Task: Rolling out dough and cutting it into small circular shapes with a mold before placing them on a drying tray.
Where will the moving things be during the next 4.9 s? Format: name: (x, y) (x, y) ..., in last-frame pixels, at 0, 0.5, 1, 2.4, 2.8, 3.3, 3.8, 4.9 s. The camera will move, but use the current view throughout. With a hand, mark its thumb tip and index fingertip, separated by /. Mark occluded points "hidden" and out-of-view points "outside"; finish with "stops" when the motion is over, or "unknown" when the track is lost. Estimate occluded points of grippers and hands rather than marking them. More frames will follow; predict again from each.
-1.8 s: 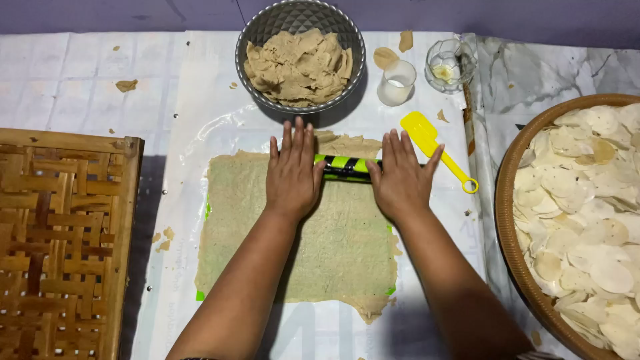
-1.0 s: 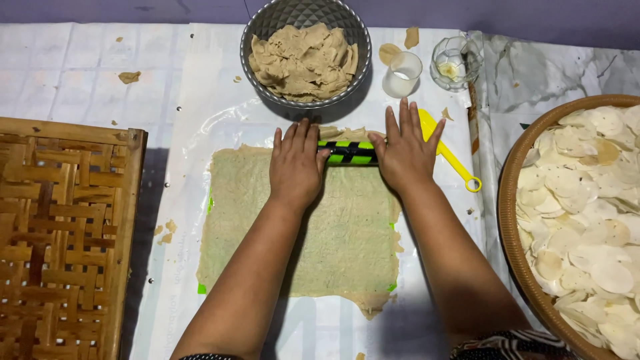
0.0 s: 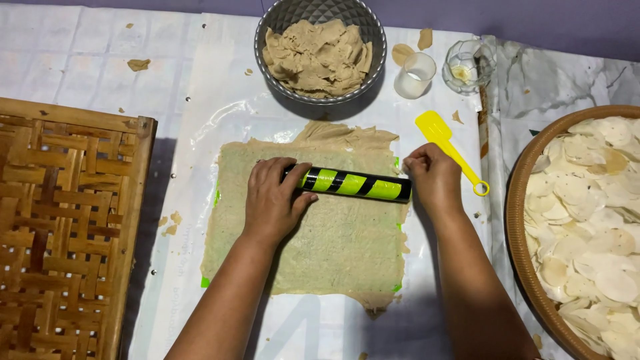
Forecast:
green and black striped rolling pin: (340, 183) (337, 181) (336, 181) (347, 215) (351, 242) (351, 306) (395, 265) (443, 269)
left hand: (317, 198)/(309, 164) (312, 193)/(313, 163) (310, 193)/(311, 163) (316, 225)/(317, 194) (335, 192)/(323, 159) (322, 320)/(312, 282) (315, 301)/(292, 262) (302, 302)/(283, 265)
right hand: (409, 165)/(411, 162) (392, 167)/(385, 162) (382, 165)/(380, 162) (395, 234)/(393, 202) (384, 197)/(394, 172) (385, 319)/(390, 283) (425, 307)/(436, 278) (419, 106)/(419, 100)

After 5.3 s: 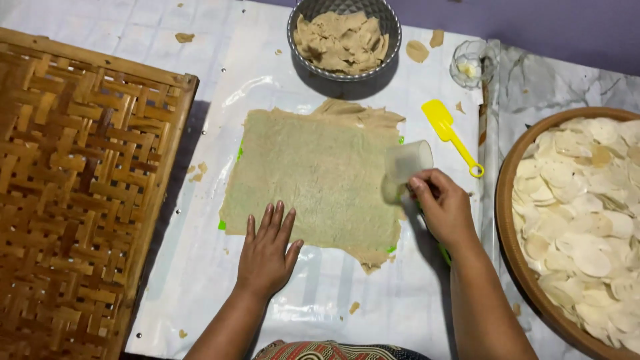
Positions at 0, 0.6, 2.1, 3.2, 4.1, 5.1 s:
small translucent plastic cup mold: (409, 162) (380, 237) (377, 233) (340, 229) (306, 236) (300, 226)
left hand: (302, 242)/(294, 210) (293, 245)/(286, 214) (274, 261)/(271, 227) (241, 221)/(226, 192) stops
right hand: (413, 182)/(410, 184) (388, 258)/(386, 251) (368, 222)/(381, 218) (328, 227)/(347, 213) (303, 246)/(315, 217) (290, 229)/(303, 211)

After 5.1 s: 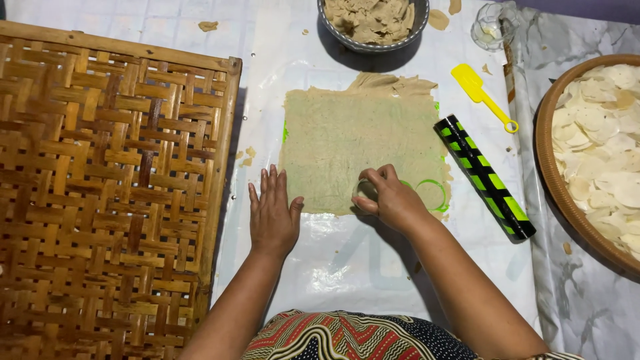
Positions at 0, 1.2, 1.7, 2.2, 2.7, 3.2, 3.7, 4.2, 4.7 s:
small translucent plastic cup mold: (369, 192) (339, 191) (327, 197) (311, 195) (311, 195) (300, 166) (296, 164) (299, 161) (330, 163)
left hand: (303, 196)/(283, 173) (280, 194)/(275, 169) (271, 194)/(268, 171) (268, 195)/(263, 171) (268, 196)/(266, 173) (279, 205)/(272, 184) stops
right hand: (355, 198)/(362, 181) (325, 200)/(333, 182) (324, 211)/(324, 180) (304, 209)/(305, 182) (300, 205)/(303, 185) (287, 171)/(294, 151) (282, 170)/(291, 155) (288, 160)/(294, 142) (319, 169)/(325, 152)

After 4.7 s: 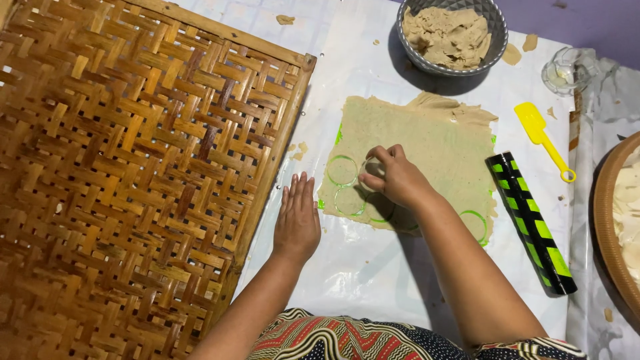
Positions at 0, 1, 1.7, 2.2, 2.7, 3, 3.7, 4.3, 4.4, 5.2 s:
small translucent plastic cup mold: (374, 172) (411, 176) (405, 179) (443, 185) (438, 185) (440, 188) (481, 198) (474, 199) (473, 196) (492, 174)
right hand: (362, 176)/(371, 160) (400, 176)/(410, 161) (392, 179)/(402, 168) (433, 184)/(443, 169) (427, 179)/(436, 170) (440, 175)/(449, 165) (473, 194)/(482, 179) (461, 201)/(469, 188) (461, 194)/(471, 183) (483, 168)/(492, 159)

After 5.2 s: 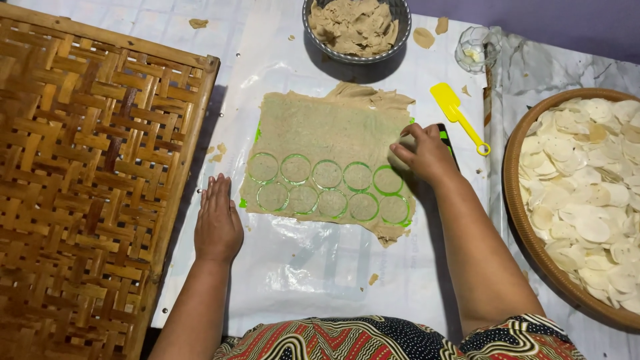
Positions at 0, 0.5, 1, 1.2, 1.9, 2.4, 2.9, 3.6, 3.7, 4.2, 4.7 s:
small translucent plastic cup mold: (404, 152) (401, 151) (376, 146) (372, 148) (370, 148) (338, 146) (337, 145) (305, 141) (303, 140) (304, 142) (273, 138)
right hand: (394, 148)/(404, 138) (391, 147)/(401, 140) (367, 141)/(375, 128) (362, 144)/(370, 134) (359, 143)/(369, 134) (327, 145)/(335, 132) (324, 146)/(333, 136) (293, 138)/(303, 126) (292, 141)/(300, 130) (291, 140)/(301, 131) (261, 138)/(269, 126)

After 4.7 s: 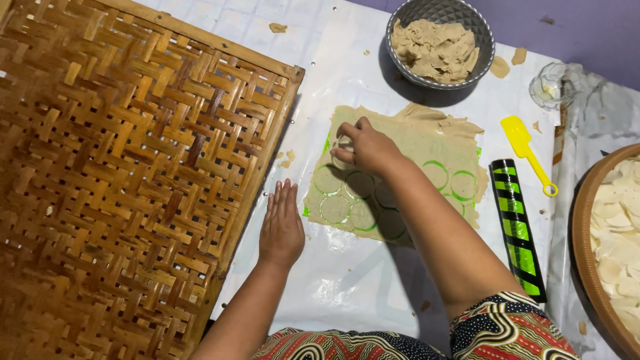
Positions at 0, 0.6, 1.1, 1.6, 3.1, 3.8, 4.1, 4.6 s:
small translucent plastic cup mold: (344, 151) (341, 153) (345, 122) (343, 127) (402, 119) (402, 135) (409, 135) (433, 146)
right hand: (334, 150)/(342, 138) (331, 154)/(339, 144) (335, 125)/(342, 112) (333, 126)/(341, 115) (392, 111)/(402, 102) (393, 134)/(402, 127) (402, 124)/(409, 118) (423, 139)/(433, 132)

